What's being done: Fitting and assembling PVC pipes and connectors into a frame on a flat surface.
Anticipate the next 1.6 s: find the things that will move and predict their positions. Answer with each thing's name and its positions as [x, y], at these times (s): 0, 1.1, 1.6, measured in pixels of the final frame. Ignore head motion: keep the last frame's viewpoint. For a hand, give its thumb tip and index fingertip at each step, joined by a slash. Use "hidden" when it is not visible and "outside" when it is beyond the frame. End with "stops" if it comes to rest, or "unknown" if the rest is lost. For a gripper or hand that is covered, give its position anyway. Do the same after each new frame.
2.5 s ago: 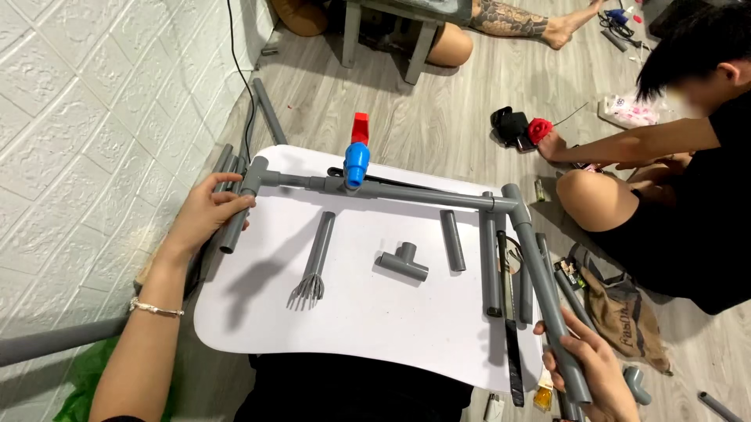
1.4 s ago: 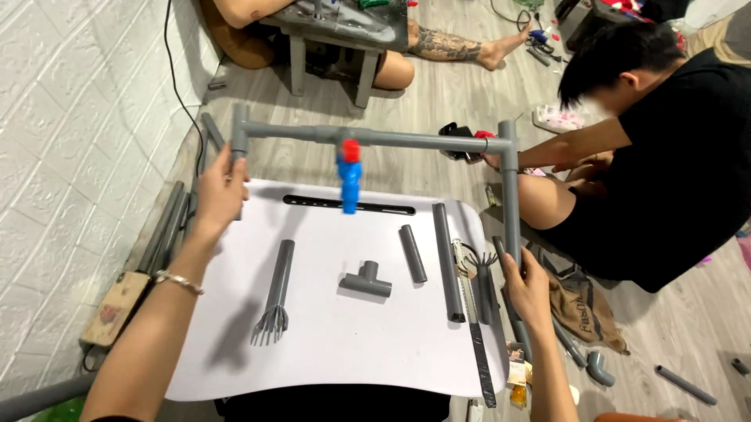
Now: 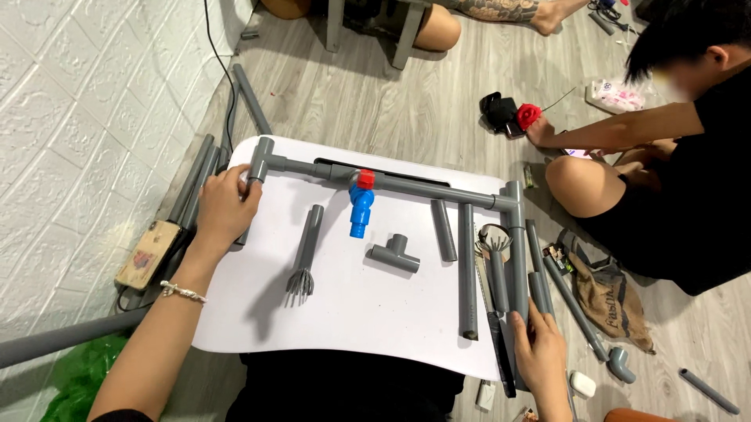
short gray pipe with wide splayed fringed end: [498, 270] [503, 271] [440, 309]
right hand: [516, 316]/[530, 302] [502, 284]/[521, 288] [421, 321]/[435, 313]

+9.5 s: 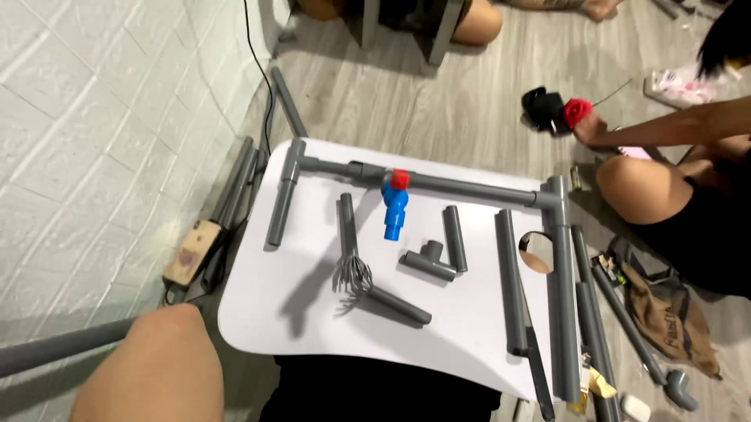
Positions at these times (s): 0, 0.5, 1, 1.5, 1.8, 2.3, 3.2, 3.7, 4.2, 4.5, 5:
short gray pipe with narrow fringed end: [349, 241] [349, 241] [349, 241] [349, 241] [347, 257] [369, 283] [378, 302] [379, 297] [376, 302] [375, 309] [382, 312]
short gray pipe with wide splayed fringed end: [390, 301] [390, 301] [390, 301] [397, 295] [418, 312] [480, 325] [467, 339] [468, 344] [465, 352] [467, 355] [469, 361]

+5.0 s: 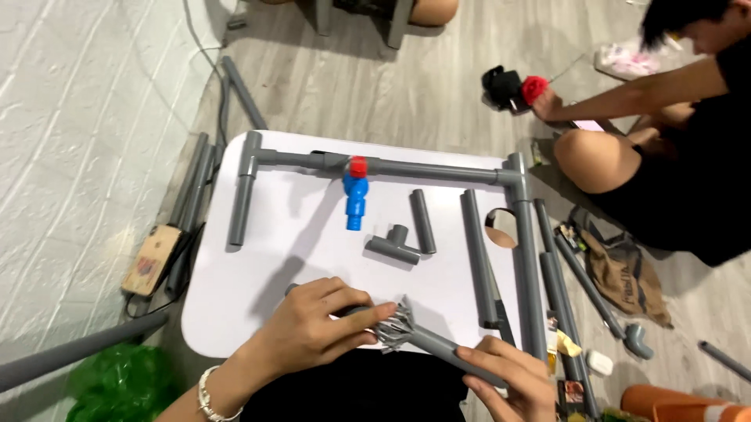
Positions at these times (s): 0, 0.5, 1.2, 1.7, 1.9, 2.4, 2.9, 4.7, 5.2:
short gray pipe with narrow fringed end: [350, 309] [363, 306] [362, 307] [360, 301] [361, 304] [365, 313] [363, 308] [299, 252] [309, 251]
short gray pipe with wide splayed fringed end: [444, 349] [460, 328] [467, 332] [465, 332] [468, 329] [450, 331] [445, 325] [400, 289] [407, 288]
left hand: [377, 333]/[395, 307] [386, 333]/[401, 297] [392, 338]/[403, 297] [395, 333]/[404, 293] [396, 331]/[405, 294] [389, 333]/[401, 303] [387, 334]/[396, 303] [308, 255]/[298, 235] [310, 252]/[304, 231]
right hand: [462, 378]/[457, 354] [482, 348]/[499, 307] [492, 352]/[498, 331] [485, 353]/[490, 334] [484, 350]/[494, 330] [467, 351]/[471, 334] [462, 349]/[462, 330] unknown

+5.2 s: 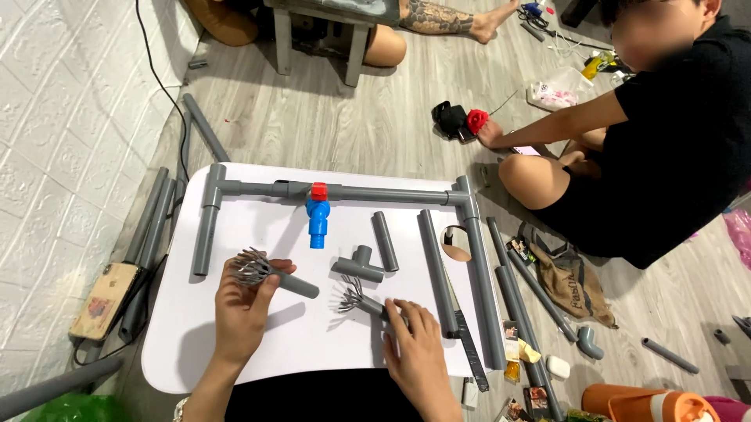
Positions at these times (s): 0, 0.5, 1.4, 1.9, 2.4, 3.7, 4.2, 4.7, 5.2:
short gray pipe with narrow fringed end: [276, 277] [300, 292] [336, 329] [296, 328] [345, 329] [337, 349] [335, 341] [339, 340] [324, 334]
short gray pipe with wide splayed fringed end: [375, 308] [366, 316] [379, 343] [390, 327] [460, 347] [392, 346] [396, 356] [399, 340] [446, 323]
left hand: [278, 280]/[271, 260] [299, 295]/[290, 270] [353, 350]/[343, 315] [326, 329]/[328, 307] [350, 339]/[365, 306] [357, 361]/[364, 340] [355, 354]/[361, 331] [351, 358]/[356, 332] [338, 347]/[345, 329]
right hand: [386, 342]/[387, 301] [383, 338]/[376, 309] [366, 350]/[363, 329] [376, 344]/[377, 322] [445, 359]/[463, 320] [376, 354]/[380, 338] [371, 362]/[377, 344] [381, 355]/[381, 334] [431, 328]/[423, 311]

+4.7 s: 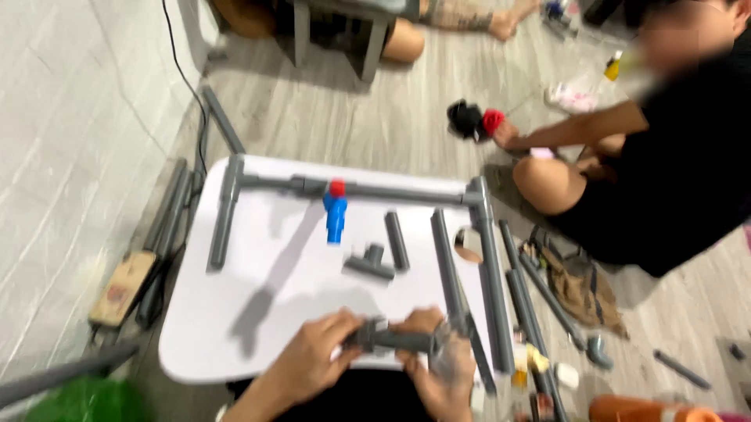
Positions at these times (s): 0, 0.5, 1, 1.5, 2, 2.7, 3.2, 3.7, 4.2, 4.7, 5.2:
short gray pipe with narrow fringed end: [352, 338] [338, 331] [329, 323] [331, 327] [332, 326] [336, 329] [319, 298] [303, 303] [329, 294] [330, 294] [344, 297]
short gray pipe with wide splayed fringed end: [413, 341] [461, 326] [402, 326] [402, 326] [401, 324] [369, 319] [402, 307] [381, 297] [378, 300] [378, 300] [386, 305]
left hand: [364, 356]/[370, 331] [351, 345]/[358, 327] [341, 328]/[343, 315] [334, 341]/[347, 322] [337, 340]/[339, 325] [340, 341]/[343, 326] [313, 322]/[317, 283] [300, 321]/[281, 303] [338, 304]/[330, 290] [334, 317]/[325, 289] [330, 316]/[332, 286]
right hand: [394, 355]/[396, 334] [445, 331]/[438, 314] [383, 332]/[376, 325] [379, 336]/[374, 322] [375, 338]/[375, 319] [376, 340]/[381, 322] [404, 318]/[421, 295] [376, 314]/[385, 300] [370, 319]/[381, 296] [374, 324]/[379, 295] [378, 335]/[380, 296]

